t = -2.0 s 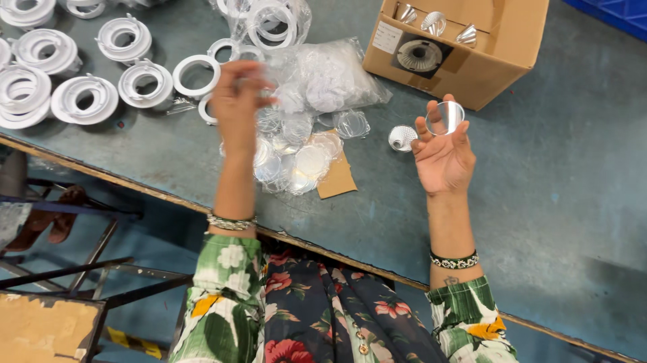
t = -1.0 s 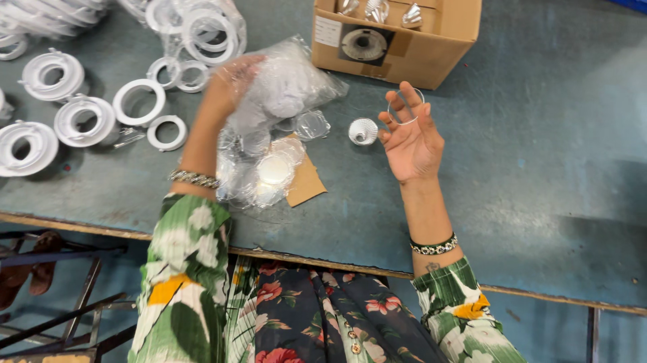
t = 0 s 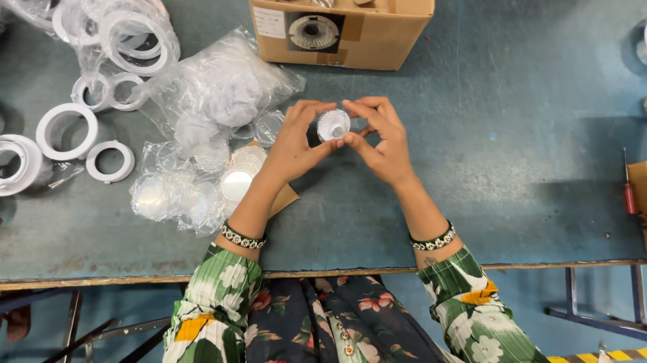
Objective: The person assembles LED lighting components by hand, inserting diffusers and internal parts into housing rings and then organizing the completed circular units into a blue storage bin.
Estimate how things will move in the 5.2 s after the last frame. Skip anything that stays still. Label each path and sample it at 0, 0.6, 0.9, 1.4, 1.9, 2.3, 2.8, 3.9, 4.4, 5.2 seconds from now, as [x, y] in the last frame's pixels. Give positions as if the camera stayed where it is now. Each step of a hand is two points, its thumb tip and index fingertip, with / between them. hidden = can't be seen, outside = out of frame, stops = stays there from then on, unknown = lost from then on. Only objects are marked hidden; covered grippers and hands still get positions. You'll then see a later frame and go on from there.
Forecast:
silver faceted reflector cup: [334, 125] [330, 126] [337, 145] [344, 143] [338, 138] [341, 140] [347, 144] [349, 148] [359, 139] [353, 145]
clear round lens: [349, 120] [358, 129] [343, 145] [346, 143] [340, 138] [342, 140] [348, 144] [350, 149] [360, 139] [354, 146]
left hand: [341, 145]/[331, 105] [330, 141]/[311, 90] [337, 158]/[337, 122] [336, 147]/[348, 124] [336, 139]/[344, 113] [337, 140]/[343, 115] [342, 145]/[343, 115] [342, 147]/[350, 124] [352, 152]/[346, 118] [343, 149]/[349, 123]
right hand: [344, 135]/[347, 105] [355, 146]/[357, 111] [336, 169]/[342, 128] [331, 166]/[342, 125] [330, 154]/[342, 120] [361, 135]/[355, 112] [355, 141]/[350, 121] [359, 138]/[355, 128] [375, 129]/[362, 126] [365, 137]/[351, 126]

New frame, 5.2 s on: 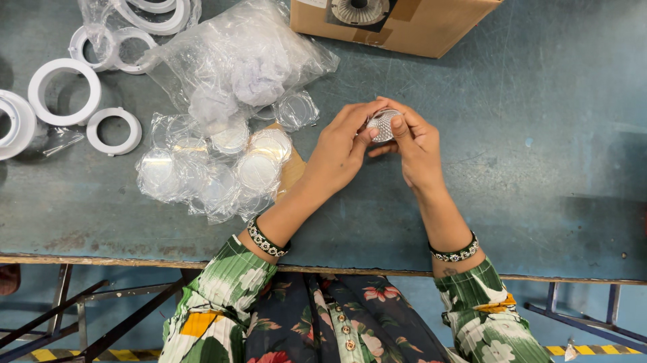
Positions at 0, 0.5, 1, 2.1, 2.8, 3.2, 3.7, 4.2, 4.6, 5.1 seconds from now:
silver faceted reflector cup: [383, 125] [383, 124] [381, 129] [387, 120] [386, 114] [393, 99] [397, 106] [400, 111] [406, 108] [380, 107]
clear round lens: [383, 125] [383, 124] [381, 129] [387, 120] [386, 114] [393, 99] [397, 106] [400, 111] [406, 108] [380, 107]
left hand: [371, 128]/[382, 100] [378, 130]/[381, 101] [375, 129]/[387, 104] [387, 135]/[384, 97] [379, 122]/[380, 86] [385, 106]/[389, 71] [390, 106]/[397, 79] [394, 115]/[397, 92] [398, 128]/[400, 88] [371, 119]/[376, 84]
right hand: [397, 116]/[380, 101] [393, 115]/[380, 105] [391, 120]/[381, 108] [401, 117]/[384, 108] [406, 114]/[386, 99] [409, 116]/[403, 106] [404, 126]/[409, 84] [399, 117]/[397, 86] [408, 110]/[403, 85] [392, 119]/[385, 86]

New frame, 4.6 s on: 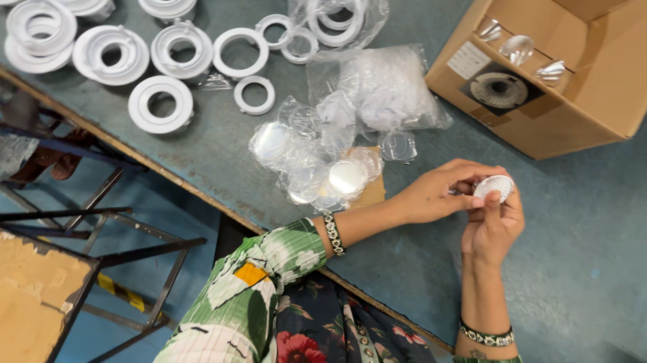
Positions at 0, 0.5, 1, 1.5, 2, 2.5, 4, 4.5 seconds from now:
silver faceted reflector cup: [493, 190] [470, 178] [470, 184] [468, 178] [470, 182] [467, 184] [461, 197] [468, 192]
clear round lens: [493, 190] [470, 179] [469, 184] [468, 178] [470, 183] [467, 184] [462, 196] [467, 192]
left hand: [481, 201]/[498, 171] [459, 184]/[477, 159] [459, 188]/[477, 166] [455, 181]/[472, 158] [463, 180]/[476, 164] [466, 184]/[476, 168] [463, 191]/[478, 182] [460, 202]/[480, 175]
right hand: [496, 192]/[496, 171] [477, 193]/[478, 165] [469, 190]/[476, 170] [466, 191]/[473, 166] [473, 190]/[473, 170] [470, 191]/[472, 174] [472, 194]/[464, 179] [487, 189]/[471, 176]

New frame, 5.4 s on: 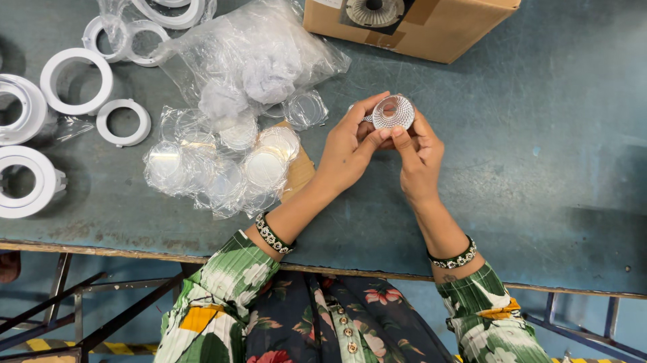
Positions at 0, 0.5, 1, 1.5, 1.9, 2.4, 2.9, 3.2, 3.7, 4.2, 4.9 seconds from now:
silver faceted reflector cup: [392, 114] [494, 46] outside outside stops
clear round lens: [392, 114] [495, 46] outside hidden hidden hidden hidden hidden hidden hidden hidden
clear round lens: [305, 109] [317, 98] [327, 89] [368, 101] [393, 116] [408, 116] [396, 121] [403, 118] [425, 113] [413, 115] [410, 115]
small clear plastic wrapper: hidden hidden [327, 89] [369, 101] [395, 115] [404, 117] [395, 121] [402, 116] [376, 92] [402, 113] [403, 114]
left hand: [387, 130]/[386, 95] [338, 103]/[330, 75] [333, 103]/[325, 78] [371, 95]/[369, 87] [388, 101]/[395, 100] [384, 106]/[388, 111] [392, 116]/[393, 119] [401, 125]/[395, 118] [373, 92]/[369, 96] [394, 110]/[397, 107] [394, 107]/[397, 110]
right hand: [397, 127]/[397, 101] [491, 55]/[518, 14] outside [393, 112]/[389, 103] [411, 121]/[408, 116] [417, 120]/[414, 117] [408, 123]/[415, 109] [411, 127]/[414, 120] [449, 108]/[444, 108] [432, 111]/[427, 107] [433, 121]/[409, 101]

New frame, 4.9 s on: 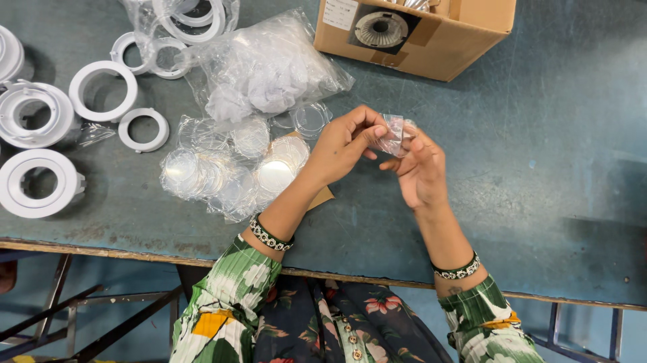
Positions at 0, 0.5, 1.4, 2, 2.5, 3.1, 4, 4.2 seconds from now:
silver faceted reflector cup: [366, 127] [366, 127] [366, 127] [366, 127] [366, 127] [357, 141] [367, 139] [367, 138]
clear round lens: [396, 135] [451, 124] [426, 131] [376, 157] [361, 124] [363, 144] [375, 141] [370, 140]
left hand: [382, 128]/[385, 130] [251, 82]/[258, 74] [206, 87]/[210, 79] [354, 151]/[356, 126] [361, 148]/[361, 108] [369, 159]/[374, 126] [378, 161]/[381, 123] [378, 159]/[380, 122]
right hand: [419, 140]/[396, 121] [474, 125]/[436, 111] [452, 131]/[412, 114] [368, 169]/[387, 135] [366, 173]/[410, 112] [365, 157]/[383, 117] [385, 150]/[381, 131] [388, 149]/[377, 130]

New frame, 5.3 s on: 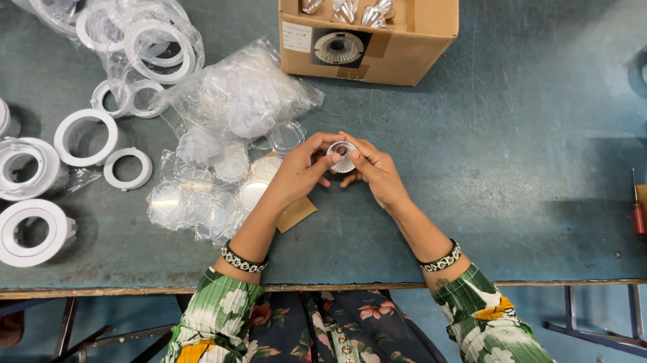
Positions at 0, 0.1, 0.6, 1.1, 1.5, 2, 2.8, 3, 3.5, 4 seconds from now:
cardboard box: [366, 39] [366, 39] [365, 35] [456, 56] stops
silver faceted reflector cup: [342, 156] [341, 155] [331, 149] [329, 149] [326, 140] [324, 152] [327, 150] [332, 148] [327, 140] [323, 138]
clear round lens: [342, 156] [341, 155] [331, 149] [330, 148] [326, 140] [324, 150] [327, 148] [332, 148] [328, 140] [323, 138]
left hand: [339, 155]/[343, 138] [337, 154]/[341, 138] [326, 145]/[331, 130] [323, 149]/[328, 128] [320, 141]/[323, 122] [321, 144]/[322, 133] [324, 139]/[331, 130] [330, 148]/[332, 128] [326, 145]/[326, 122] [324, 146]/[322, 118]
right hand: [355, 150]/[340, 136] [354, 148]/[342, 131] [387, 62]/[414, 49] [417, 121]/[440, 99] [331, 133]/[323, 117] [321, 148]/[316, 132] [337, 138]/[325, 135] [340, 135]/[330, 134] [332, 138]/[325, 130] [334, 136]/[324, 124]

